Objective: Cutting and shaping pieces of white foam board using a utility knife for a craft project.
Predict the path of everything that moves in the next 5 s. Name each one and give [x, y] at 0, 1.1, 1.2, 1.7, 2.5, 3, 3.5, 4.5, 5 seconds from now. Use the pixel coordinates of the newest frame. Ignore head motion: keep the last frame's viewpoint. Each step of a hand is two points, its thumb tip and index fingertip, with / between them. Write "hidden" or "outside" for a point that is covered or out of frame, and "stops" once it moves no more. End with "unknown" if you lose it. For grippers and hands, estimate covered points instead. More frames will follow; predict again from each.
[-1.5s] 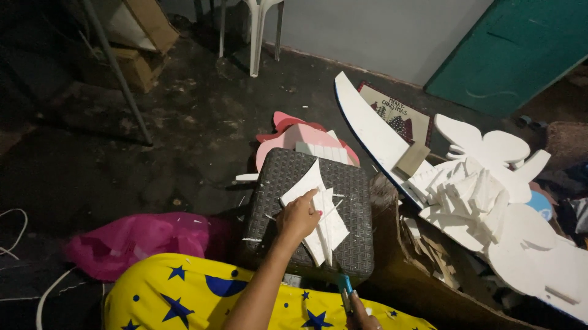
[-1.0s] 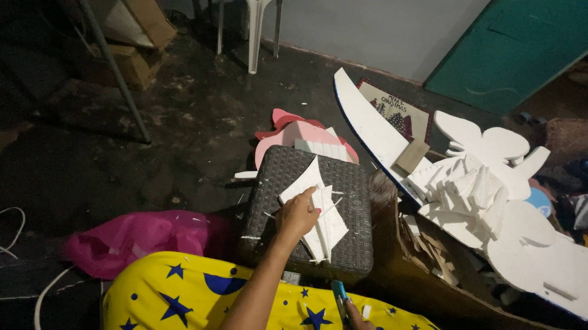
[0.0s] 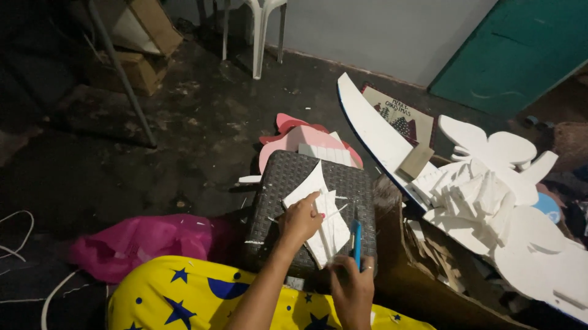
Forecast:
blue utility knife: [357, 240] [352, 186] [350, 186] [354, 187] [397, 218] [381, 216] [377, 216] [366, 218] [364, 218]
small narrow white foam piece: [327, 225] [327, 222] [325, 222] [326, 223] [334, 224] [323, 203] [323, 211] [329, 250] [320, 207]
left hand: [319, 216]/[318, 194] [318, 215]/[317, 191] [318, 214]/[317, 191] [317, 215]/[316, 193] [322, 222]/[331, 216] [297, 211]/[307, 200] [297, 227]/[311, 208] [314, 277]/[318, 246] [320, 229]/[308, 210]
right hand: [330, 273]/[336, 262] [342, 212]/[341, 201] [341, 213]/[340, 205] [342, 210]/[343, 206] [386, 241]/[384, 222] [371, 241]/[366, 221] [365, 238]/[364, 218] [355, 235]/[354, 217] [362, 240]/[366, 228]

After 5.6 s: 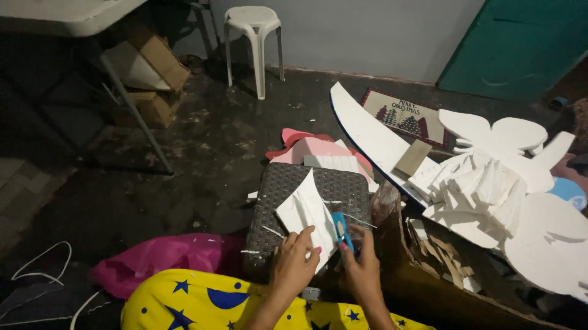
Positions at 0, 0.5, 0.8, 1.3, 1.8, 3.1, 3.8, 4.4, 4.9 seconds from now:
blue utility knife: [342, 230] [343, 225] [337, 215] [319, 210] [319, 213] [319, 213] [319, 215] [319, 213] [320, 207]
small narrow white foam piece: [305, 223] [304, 222] [308, 223] [300, 209] [306, 219] [306, 218] [310, 221] stops
left hand: [315, 250]/[312, 228] [315, 228]/[308, 207] [317, 230]/[311, 208] [316, 231]/[309, 206] [317, 231]/[301, 202] [320, 234]/[298, 200] stops
right hand: [343, 248]/[351, 227] [346, 245]/[350, 223] [342, 237]/[344, 213] [330, 233]/[325, 208] [330, 232]/[326, 209] [328, 233]/[326, 212] [327, 234]/[325, 212] [327, 232]/[324, 211] [333, 235]/[325, 207]

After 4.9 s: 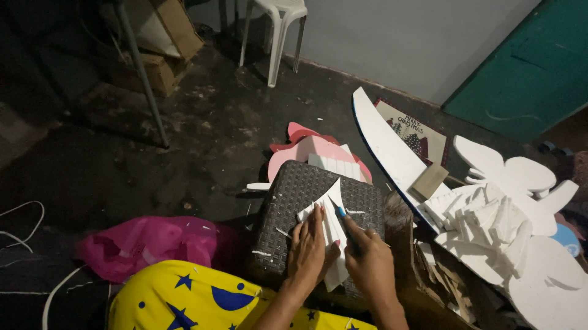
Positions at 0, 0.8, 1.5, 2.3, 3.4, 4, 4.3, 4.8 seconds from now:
blue utility knife: [343, 217] [335, 225] [332, 222] [371, 279] [360, 288] [359, 290] [378, 287] [360, 281]
small narrow white foam piece: [327, 231] [327, 231] [326, 232] [331, 249] [337, 253] [338, 255] stops
left hand: [337, 245]/[315, 206] [332, 243]/[315, 206] [330, 247]/[316, 206] [339, 244]/[343, 223] [340, 242]/[335, 224] stops
right hand: [353, 250]/[348, 218] [344, 255]/[337, 229] [338, 257]/[333, 227] [369, 308]/[377, 281] [359, 320]/[370, 289] [361, 324]/[364, 293] outside/[384, 290] [365, 329]/[365, 287]

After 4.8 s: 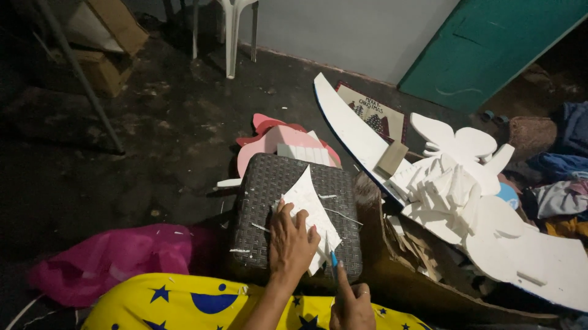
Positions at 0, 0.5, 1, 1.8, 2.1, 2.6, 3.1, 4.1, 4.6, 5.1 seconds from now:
blue utility knife: [334, 262] [334, 256] [332, 252] [339, 272] [347, 265] [342, 265] stops
right hand: [344, 306]/[340, 266] [343, 298]/[340, 261] [338, 294]/[335, 256] [344, 311]/[341, 279] [353, 301]/[355, 272] [346, 295]/[351, 268] [346, 298]/[349, 272] [347, 303]/[349, 273] [345, 299]/[349, 272] [345, 293]/[352, 265]

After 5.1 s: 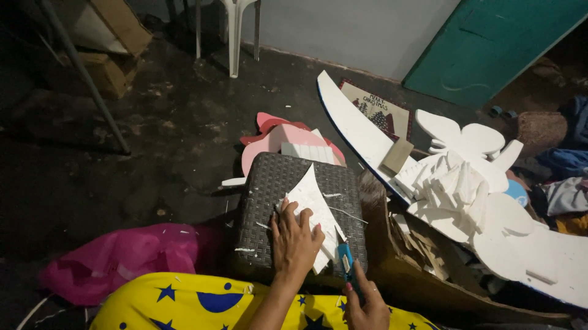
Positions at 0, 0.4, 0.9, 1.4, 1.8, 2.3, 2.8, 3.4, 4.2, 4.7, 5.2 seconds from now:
blue utility knife: [346, 261] [343, 260] [344, 263] [353, 262] [340, 256] [341, 260] [339, 252] [330, 249] [334, 253] [345, 250] [338, 248]
right hand: [349, 292]/[356, 264] [347, 287]/[352, 264] [349, 293]/[353, 270] [358, 298]/[361, 268] [346, 288]/[349, 260] [353, 284]/[349, 261] [349, 298]/[345, 259] [342, 293]/[330, 257] [348, 301]/[339, 262] [353, 288]/[353, 259] [354, 290]/[346, 254]

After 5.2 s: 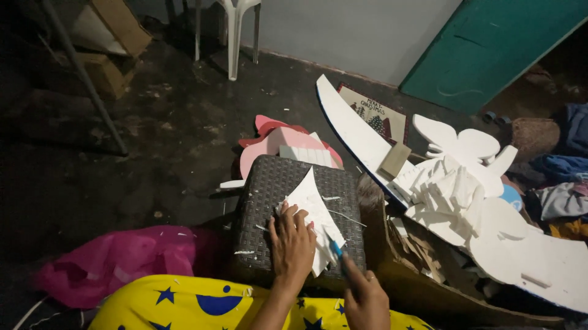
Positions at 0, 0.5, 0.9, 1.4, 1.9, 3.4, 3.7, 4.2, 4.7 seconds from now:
blue utility knife: [337, 251] [336, 249] [330, 246] [341, 246] [325, 243] [328, 245] [329, 247] [329, 240] [320, 241]
left hand: [311, 227]/[303, 215] [306, 227]/[304, 213] [303, 231]/[302, 213] stops
right hand: [353, 294]/[345, 258] [347, 282]/[345, 251] [339, 266]/[339, 246] [356, 290]/[348, 250] [337, 281]/[328, 251] [339, 271]/[336, 243] [343, 271]/[338, 247] [347, 279]/[336, 246] [332, 280]/[324, 248]

